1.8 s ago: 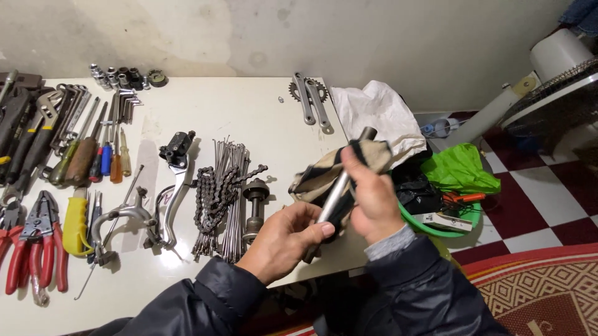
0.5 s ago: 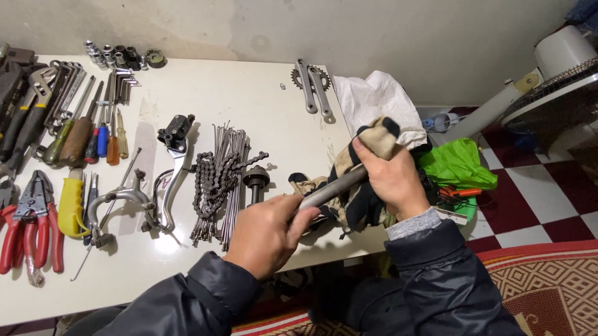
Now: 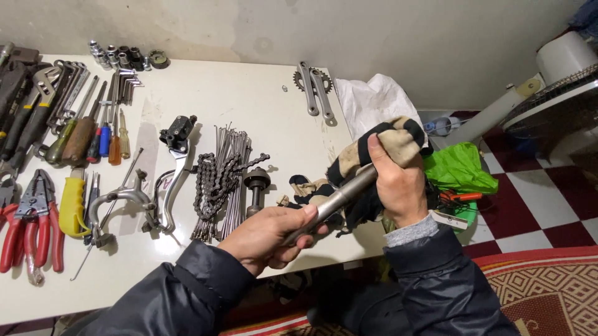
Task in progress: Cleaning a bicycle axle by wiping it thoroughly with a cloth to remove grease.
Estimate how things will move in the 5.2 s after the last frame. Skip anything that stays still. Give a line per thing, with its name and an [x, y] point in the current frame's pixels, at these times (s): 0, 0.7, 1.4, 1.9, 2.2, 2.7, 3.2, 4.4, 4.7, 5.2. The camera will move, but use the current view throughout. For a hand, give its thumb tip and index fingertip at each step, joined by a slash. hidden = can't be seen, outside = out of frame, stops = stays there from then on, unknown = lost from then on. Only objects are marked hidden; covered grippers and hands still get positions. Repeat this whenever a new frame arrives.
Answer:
steel axle tube: [344, 195] [327, 183] [352, 188] [341, 182] [340, 171] [346, 164] [340, 176] [343, 183] [336, 161] [340, 179]
black and beige striped cloth: [374, 163] [384, 159] [382, 176] [363, 183] [332, 177] [328, 184] [328, 179] [351, 169] [324, 185] [347, 172]
left hand: [313, 203]/[317, 231] [302, 199]/[315, 221] [320, 210]/[320, 235] [316, 198]/[329, 225] [325, 197]/[328, 206] [324, 199]/[320, 204] [314, 192]/[310, 221] [324, 205]/[311, 220] [311, 189]/[305, 212] [317, 191]/[313, 213]
right hand: [380, 125]/[377, 129] [463, 125]/[391, 113] [379, 142]/[355, 159] [415, 135]/[374, 137] [366, 165]/[320, 149] [342, 159]/[332, 175] [346, 155]/[333, 160] [391, 129]/[365, 141] [323, 169]/[321, 184] [384, 132]/[354, 151]

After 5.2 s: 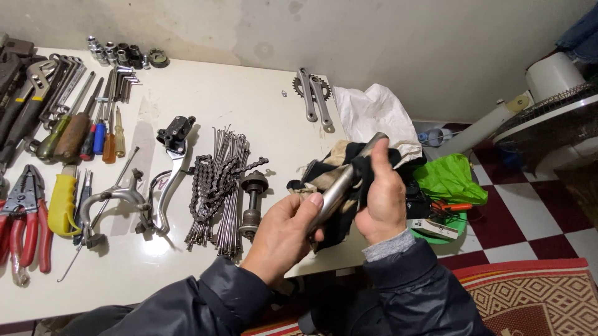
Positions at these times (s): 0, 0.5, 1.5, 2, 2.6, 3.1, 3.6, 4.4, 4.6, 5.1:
steel axle tube: [341, 184] [339, 182] [339, 182] [334, 180] [339, 165] [344, 187] [340, 189] [339, 191] [341, 199] [332, 190]
black and beige striped cloth: [348, 177] [348, 170] [352, 175] [341, 183] [327, 189] [352, 176] [360, 168] [359, 168] [365, 166] [334, 176]
left hand: [318, 196]/[313, 217] [320, 195]/[311, 218] [326, 208]/[305, 214] [326, 201]/[317, 207] [312, 210]/[303, 208] [322, 209]/[317, 223] [325, 215]/[315, 218] [322, 220]/[311, 225] [322, 218]/[315, 231] [316, 203]/[325, 217]
right hand: [385, 140]/[355, 157] [377, 134]/[349, 146] [386, 139]/[356, 148] [357, 142]/[348, 154] [324, 166]/[327, 190] [380, 139]/[339, 149] [370, 137]/[353, 147] [375, 136]/[356, 143] [392, 133]/[382, 150] [354, 157]/[349, 189]

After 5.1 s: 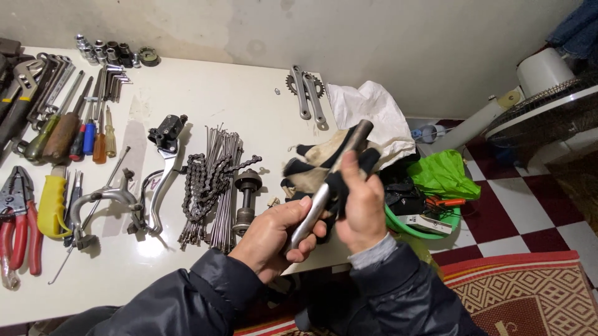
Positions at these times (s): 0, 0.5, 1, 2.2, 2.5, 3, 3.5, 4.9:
steel axle tube: [326, 188] [319, 190] [301, 196] [287, 187] [278, 184] [266, 199] [260, 186] [252, 193]
black and beige striped cloth: [327, 173] [324, 176] [306, 203] [295, 211] [295, 215] [295, 214] [288, 249] [285, 259]
left hand: [310, 201]/[320, 214] [311, 168]/[301, 175] [312, 166]/[307, 158] [282, 143]/[281, 148] [264, 137]/[269, 150] [248, 120]/[248, 162] [228, 91]/[222, 142] [218, 94]/[210, 136]
right hand: [347, 154]/[343, 186] [307, 172]/[309, 182] [285, 199]/[295, 189] [300, 208]/[298, 178] [283, 233]/[289, 214] [263, 227]/[277, 213] [275, 227]/[266, 218] [274, 243]/[282, 246]

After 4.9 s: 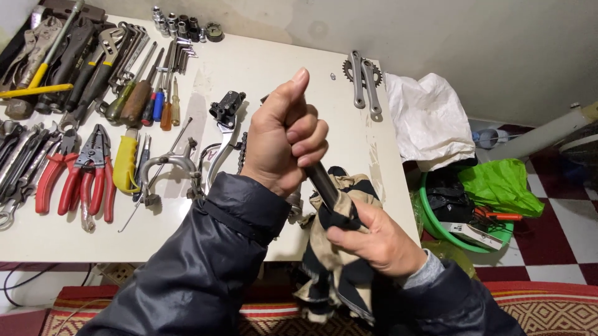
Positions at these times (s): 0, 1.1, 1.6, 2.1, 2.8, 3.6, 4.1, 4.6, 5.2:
steel axle tube: [318, 177] [320, 176] [331, 174] [402, 153] [409, 187] [396, 185] [400, 198] [406, 202] [392, 203]
black and beige striped cloth: [338, 247] [336, 208] [334, 230] [371, 181] [415, 171] [398, 174] [426, 172] [431, 166] [425, 169]
left hand: [303, 73]/[288, 115] [317, 92]/[302, 129] [331, 80]/[332, 122] [368, 183]/[361, 189] [383, 218]/[379, 224] [383, 204]/[379, 222] [393, 214]/[376, 233] [391, 201]/[376, 241] [392, 218]/[368, 238]
right hand: [329, 230]/[336, 234] [318, 218]/[329, 197] [337, 211]/[328, 202] [391, 159]/[373, 159] [475, 136]/[441, 147] [445, 141]/[423, 147] [462, 136]/[422, 145] [492, 133]/[458, 140] [483, 141]/[434, 133]

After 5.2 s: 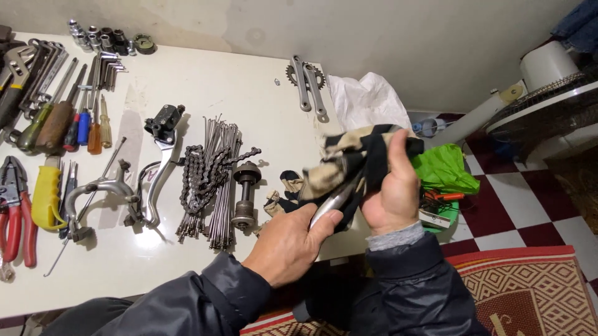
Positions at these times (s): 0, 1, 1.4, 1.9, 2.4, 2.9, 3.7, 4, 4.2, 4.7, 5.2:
steel axle tube: [335, 200] [346, 208] [347, 193] [312, 136] [304, 90] [292, 76] [289, 76] [288, 78] [289, 78] [288, 80] [296, 78]
black and beige striped cloth: [360, 163] [372, 168] [405, 164] [431, 164] [435, 159] [436, 159] [425, 173] [428, 165] [427, 164] [426, 163] [419, 165]
left hand: [336, 214]/[319, 237] [347, 213]/[321, 258] [327, 226]/[313, 231] [317, 152]/[321, 161] [311, 103]/[302, 111] [301, 96]/[285, 95] [296, 97]/[284, 95] [298, 96]/[280, 91] [299, 98]/[279, 91] [298, 99]/[280, 94] [306, 84]/[287, 85]
right hand: [405, 132]/[363, 128] [406, 122]/[374, 114] [445, 129]/[436, 130] [463, 130]/[441, 125] [460, 131]/[459, 126] [451, 138]/[452, 144] [433, 159]/[435, 151] [436, 151]/[441, 147] [435, 147]/[439, 146] [431, 145]/[436, 138] [427, 143]/[429, 141]

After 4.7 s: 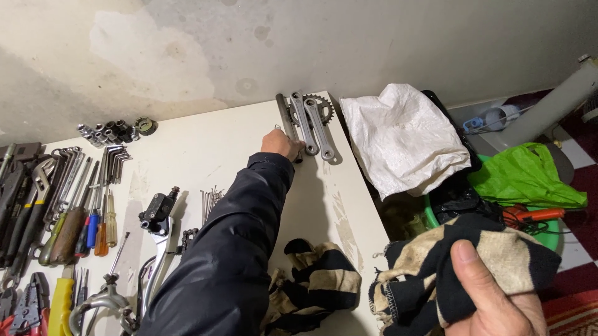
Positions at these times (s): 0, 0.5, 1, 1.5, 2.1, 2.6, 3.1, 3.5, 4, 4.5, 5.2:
black and beige striped cloth: [458, 271] [449, 267] [342, 258] [358, 276] [350, 286] [350, 291] stops
bicycle chain: [189, 239] [189, 239] [189, 239] [189, 239] [189, 239] [189, 239] [214, 245] [216, 239] [233, 219] [216, 233] [186, 256]
left hand: [304, 144]/[285, 141] [299, 137]/[281, 140] [183, 267]/[184, 253] [147, 318]/[138, 325] outside outside/[210, 313] [238, 265]/[210, 260] [223, 248]/[199, 242] [237, 236]/[232, 228] [220, 233]/[207, 228] [220, 291]/[199, 308]
right hand: [460, 245]/[473, 219] [455, 238]/[463, 219] [311, 274]/[342, 272] [348, 293]/[364, 266] [335, 300]/[347, 264] [340, 308]/[333, 279] [341, 314]/[338, 286] [337, 316]/[343, 283] [343, 314]/[360, 286] [343, 318]/[363, 293] [341, 322]/[367, 298]

